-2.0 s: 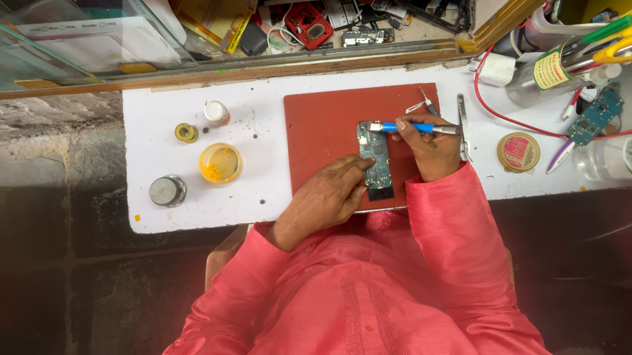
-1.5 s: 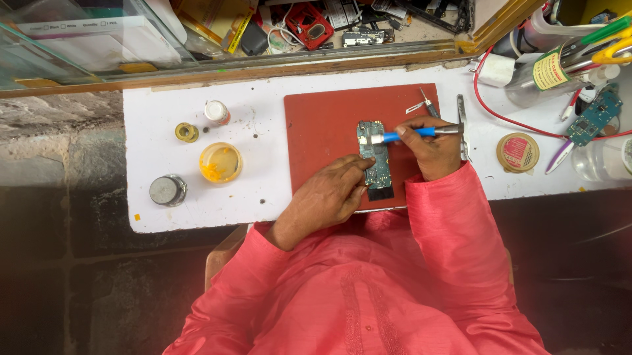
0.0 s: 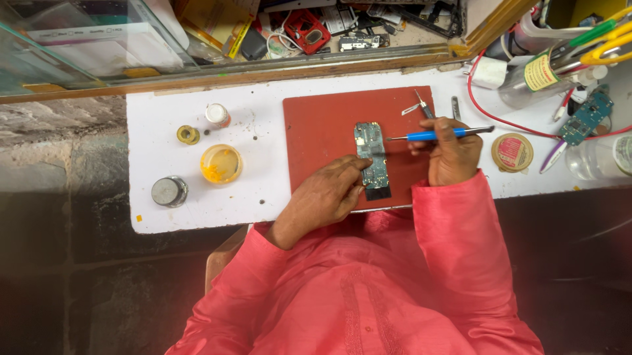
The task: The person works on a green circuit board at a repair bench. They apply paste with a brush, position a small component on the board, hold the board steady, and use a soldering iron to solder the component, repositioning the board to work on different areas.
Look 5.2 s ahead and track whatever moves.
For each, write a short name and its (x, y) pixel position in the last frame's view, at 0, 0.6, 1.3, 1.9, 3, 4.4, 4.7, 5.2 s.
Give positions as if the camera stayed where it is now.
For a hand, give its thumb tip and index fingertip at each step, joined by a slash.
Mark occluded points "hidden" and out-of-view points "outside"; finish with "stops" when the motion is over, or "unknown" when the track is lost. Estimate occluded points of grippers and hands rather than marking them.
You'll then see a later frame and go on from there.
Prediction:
blue-handled brush tool: (440, 134) (496, 145) (618, 60) (543, 72) stops
thin metal scalpel blade: (411, 109) (411, 109) (411, 109) (411, 109) hidden (277, 143) (225, 157) (229, 157)
small gold flex connector component: hidden hidden hidden (332, 164) (335, 165) hidden hidden (256, 205)
left hand: (359, 187)/(362, 172) (342, 179)/(340, 175) (327, 167)/(326, 167) (320, 163)/(319, 163) (326, 163)/(324, 163) (344, 178)/(340, 163) (316, 226)/(317, 207) (247, 209)/(243, 206)
right hand: (444, 121)/(430, 125) (504, 147)/(497, 132) (623, 63)/outside (421, 132)/(423, 125) (403, 103)/(395, 99) (292, 138)/(282, 135) (234, 151)/(227, 148) (234, 153)/(228, 150)

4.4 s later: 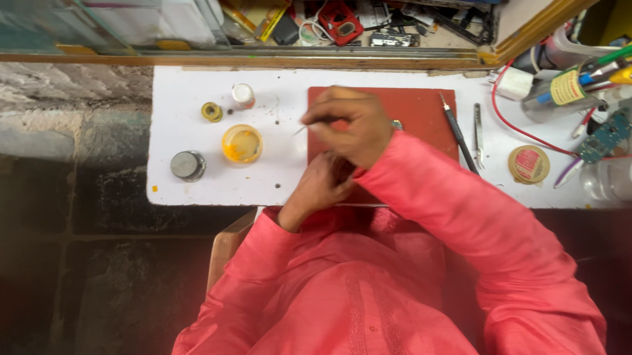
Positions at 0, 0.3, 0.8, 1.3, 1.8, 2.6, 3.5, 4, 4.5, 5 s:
thin metal scalpel blade: (303, 127) (247, 137) (251, 138) (254, 139) (412, 135) (400, 131) stops
left hand: (358, 173)/(356, 158) (326, 216)/(330, 198) (260, 192)/(257, 189) (262, 190)/(257, 188) (302, 199)/(299, 195) (373, 192)/(369, 189) (374, 192)/(369, 189) (373, 192)/(369, 189) (374, 188)/(370, 183) (374, 185)/(369, 181)
right hand: (315, 126)/(306, 121) (254, 134)/(247, 130) (252, 136)/(246, 133) (268, 136)/(266, 131) (413, 140)/(419, 134) (407, 134)/(410, 130) (406, 137)/(406, 131) (405, 135)/(406, 130) (410, 141)/(408, 134) (408, 140)/(406, 133)

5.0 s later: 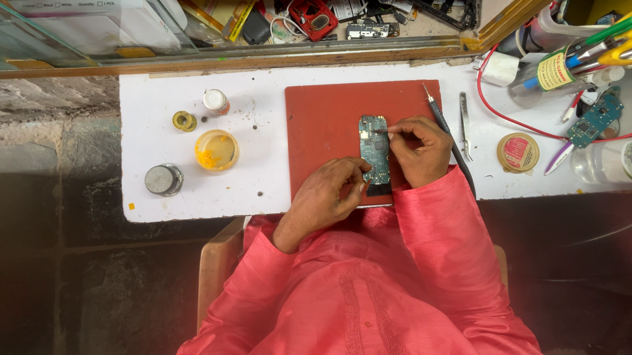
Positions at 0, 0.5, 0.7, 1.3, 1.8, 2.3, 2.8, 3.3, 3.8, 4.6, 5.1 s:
thin metal scalpel blade: (383, 131) (382, 130) (383, 133) (383, 136) (383, 128) (381, 126) (393, 143) (383, 160) (355, 168) (349, 166) (348, 170)
small gold flex connector component: hidden hidden hidden hidden hidden hidden (354, 160) (338, 162) stops
left hand: (360, 185)/(355, 182) (360, 185)/(354, 182) (361, 184)/(355, 182) (360, 185)/(355, 182) (360, 186)/(355, 183) (360, 186)/(355, 183) (348, 160)/(345, 162) (332, 160)/(331, 158) (325, 163)/(330, 154) (329, 166)/(330, 161) (329, 165)/(329, 160)
right hand: (393, 135)/(391, 128) (394, 135)/(391, 128) (396, 138)/(392, 131) (396, 141)/(392, 134) (393, 135)/(391, 128) (392, 134)/(391, 126) (401, 148)/(405, 142) (388, 160)/(392, 157) (366, 174)/(367, 170) (360, 175)/(358, 171) (360, 179)/(356, 178)

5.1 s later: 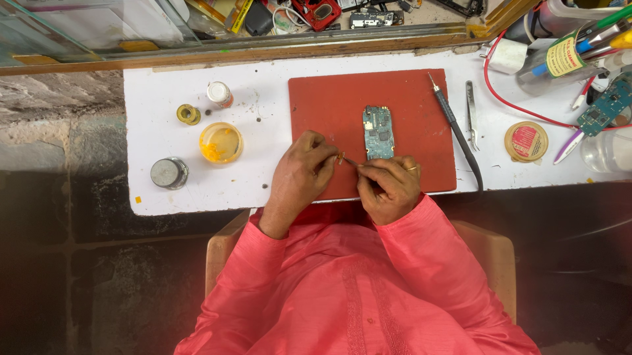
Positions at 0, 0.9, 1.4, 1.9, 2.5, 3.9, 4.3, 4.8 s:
thin metal scalpel blade: (353, 163) (350, 170) (351, 169) (355, 160) (354, 157) (352, 167) (362, 162) (355, 146)
right hand: (365, 171)/(361, 170) (362, 178)/(358, 177) (363, 179)/(359, 177) (368, 171)/(363, 167) (366, 166)/(362, 164) (365, 179)/(360, 176) (374, 169)/(375, 165) (367, 154)/(366, 149)

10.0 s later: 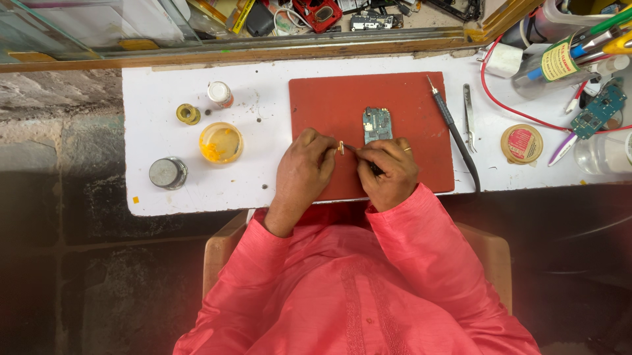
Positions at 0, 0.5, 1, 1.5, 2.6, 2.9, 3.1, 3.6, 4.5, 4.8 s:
thin metal scalpel blade: (352, 148) (352, 152) (353, 151) (354, 151) (351, 151) (352, 151) (351, 151) (352, 156) (393, 110) (295, 106)
right hand: (364, 155)/(359, 150) (367, 160)/(362, 156) (367, 160)/(361, 157) (367, 157)/(361, 150) (366, 158)/(360, 153) (367, 157)/(361, 153) (364, 157)/(359, 154) (365, 162)/(359, 160) (399, 117)/(402, 110) (300, 105)/(301, 96)

